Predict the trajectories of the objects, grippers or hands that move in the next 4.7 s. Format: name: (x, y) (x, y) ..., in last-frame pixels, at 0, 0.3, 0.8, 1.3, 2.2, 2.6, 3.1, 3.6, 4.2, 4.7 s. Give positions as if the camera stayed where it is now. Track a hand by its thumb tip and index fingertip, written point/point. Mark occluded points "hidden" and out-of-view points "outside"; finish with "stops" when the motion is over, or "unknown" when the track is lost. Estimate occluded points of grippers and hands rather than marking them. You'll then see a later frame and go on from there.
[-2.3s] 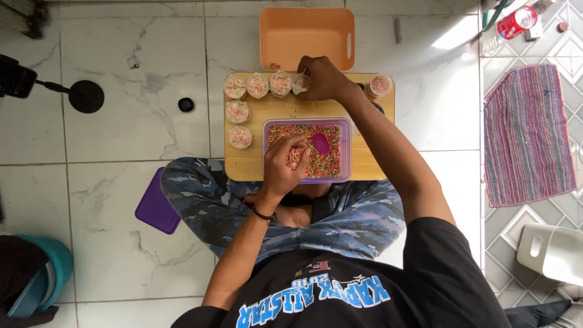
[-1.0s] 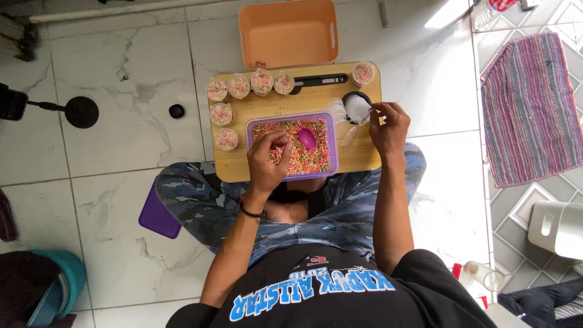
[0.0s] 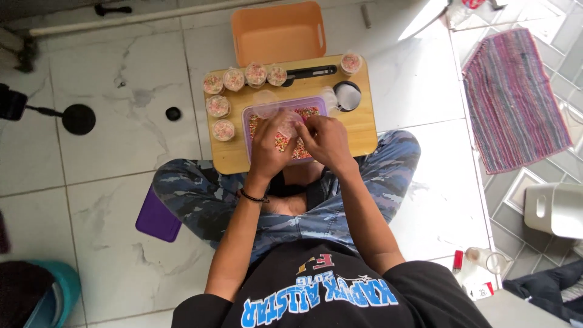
clear plastic cup with hinged lid: (288, 123) (279, 122) (279, 121) (270, 106) (276, 121) (285, 116) (276, 119) (270, 122) (276, 123) (283, 127)
left hand: (298, 134)/(290, 107) (288, 133)/(269, 108) (289, 128)/(273, 109) (282, 116)/(261, 92) (288, 131)/(271, 106) (295, 128)/(282, 98) (286, 128)/(270, 101) (281, 131)/(264, 106) (283, 134)/(271, 106) (293, 137)/(283, 109)
right hand: (299, 126)/(309, 137) (352, 168)/(355, 166) (346, 231)/(345, 223) (334, 159)/(338, 143) (309, 120)/(306, 120) (305, 126)/(304, 127) (302, 126)/(299, 129) (302, 116)/(305, 115) (305, 111)/(306, 108) (305, 106)/(303, 105)

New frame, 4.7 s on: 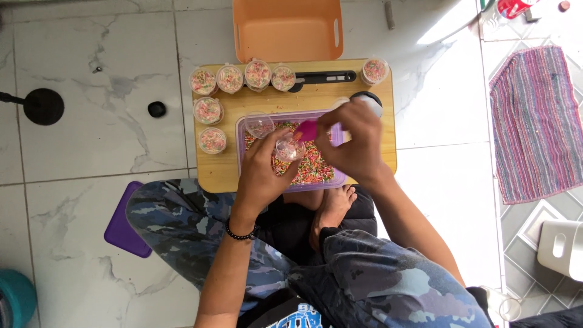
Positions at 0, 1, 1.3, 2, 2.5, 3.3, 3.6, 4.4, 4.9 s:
clear plastic cup with hinged lid: (288, 149) (281, 142) (290, 148) (279, 143) (283, 144) (276, 143) (279, 143) (289, 148) (281, 144)
small magenta scoop: (307, 130) (312, 125) (308, 127) (300, 141) (316, 121) (309, 121) (300, 136) (302, 126) (303, 132)
left hand: (300, 162)/(291, 125) (292, 156)/(279, 123) (300, 163)/(293, 126) (291, 157)/(277, 122) (293, 156)/(281, 122) (288, 154)/(276, 122) (288, 156)/(279, 122) (297, 160)/(292, 128) (291, 157)/(281, 123)
right hand: (320, 126)/(317, 125) (323, 122)/(324, 120) (322, 121)/(319, 124) (304, 138)/(309, 139) (327, 118)/(330, 117) (322, 119)/(322, 122) (308, 132)/(312, 134) (322, 123)/(319, 130) (312, 131)/(316, 131)

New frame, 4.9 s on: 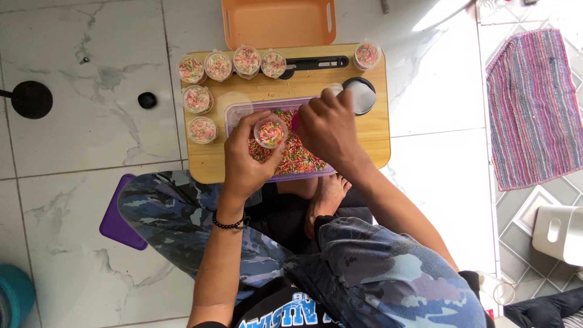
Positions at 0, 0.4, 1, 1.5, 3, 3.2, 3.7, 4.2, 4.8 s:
small magenta scoop: (295, 121) (297, 124) (293, 117) (294, 121) (302, 112) (297, 118) (301, 111) (297, 112) (294, 119)
right hand: (302, 119)/(306, 118) (306, 119)/(308, 119) (311, 113)/(308, 117) (301, 116)/(305, 118) (312, 108)/(315, 113) (303, 120)/(307, 120) (314, 108)/(316, 107) (310, 110)/(308, 114) (303, 117)/(305, 117)

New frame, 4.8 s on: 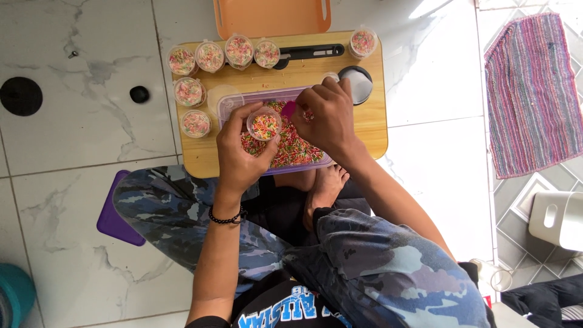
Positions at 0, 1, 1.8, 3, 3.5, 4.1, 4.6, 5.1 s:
small magenta scoop: (289, 110) (291, 102) (285, 113) (291, 106) (288, 112) (292, 101) (301, 100) (291, 111)
right hand: (299, 108)/(300, 107) (307, 99)/(305, 104) (291, 108)/(297, 113) (301, 98)/(305, 102) (292, 105)/(300, 108) (304, 90)/(308, 101) (305, 89)/(312, 99) (306, 111)/(312, 113)

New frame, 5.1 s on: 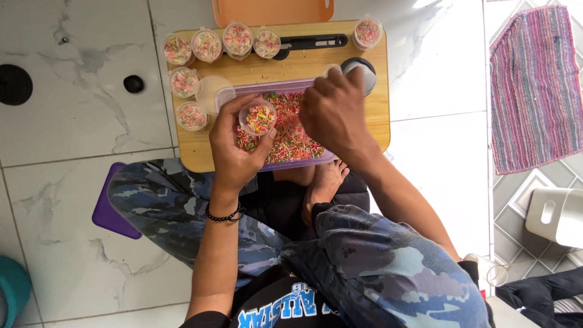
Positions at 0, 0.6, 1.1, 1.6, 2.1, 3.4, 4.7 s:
clear plastic cup with hinged lid: (258, 118) (252, 117) (238, 115) (232, 118) (232, 115) (244, 116) (249, 116)
small magenta scoop: (292, 103) (282, 115) hidden hidden hidden hidden (301, 108)
left hand: (273, 129)/(252, 96) (269, 127)/(245, 95) (257, 122)/(229, 95) (250, 122)/(224, 97) (251, 119)/(225, 99) (263, 123)/(236, 95) (266, 122)/(244, 91)
right hand: (308, 103)/(314, 106) (286, 109)/(290, 108) (261, 135)/(261, 133) (243, 110)/(242, 112) (264, 135)/(269, 140) (289, 102)/(290, 105) (308, 97)/(310, 105)

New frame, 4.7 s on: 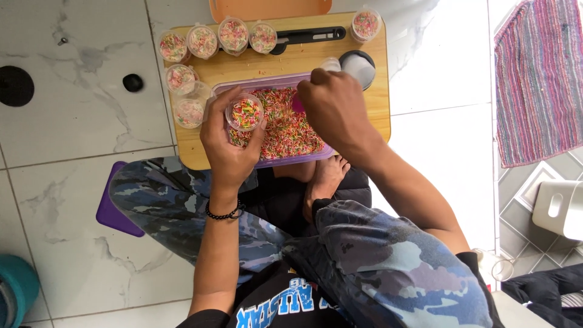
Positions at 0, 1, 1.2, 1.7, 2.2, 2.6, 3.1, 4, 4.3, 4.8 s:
clear plastic cup with hinged lid: (244, 112) (252, 111) (254, 111) (256, 111) (261, 112) (251, 108) (261, 113) (247, 108) (254, 109) (262, 114)
small magenta scoop: (298, 103) (279, 99) (279, 98) (283, 91) (275, 96) (286, 98) (289, 88) (285, 99) (285, 91) (276, 96)
left hand: (262, 118)/(238, 86) (268, 117)/(250, 91) (271, 118)/(254, 91) (269, 119)/(257, 93) (278, 117)/(261, 96) (267, 117)/(247, 85) (274, 125)/(259, 90) (263, 118)/(240, 86) (269, 120)/(250, 85) (275, 124)/(261, 89)
right hand: (305, 92)/(308, 100) (276, 94)/(288, 91) (277, 92)/(285, 90) (292, 81)/(301, 90) (287, 84)/(298, 93) (292, 91)/(302, 97) (302, 83)/(307, 92) (289, 91)/(299, 95) (291, 86)/(301, 90) (289, 88)/(295, 98)

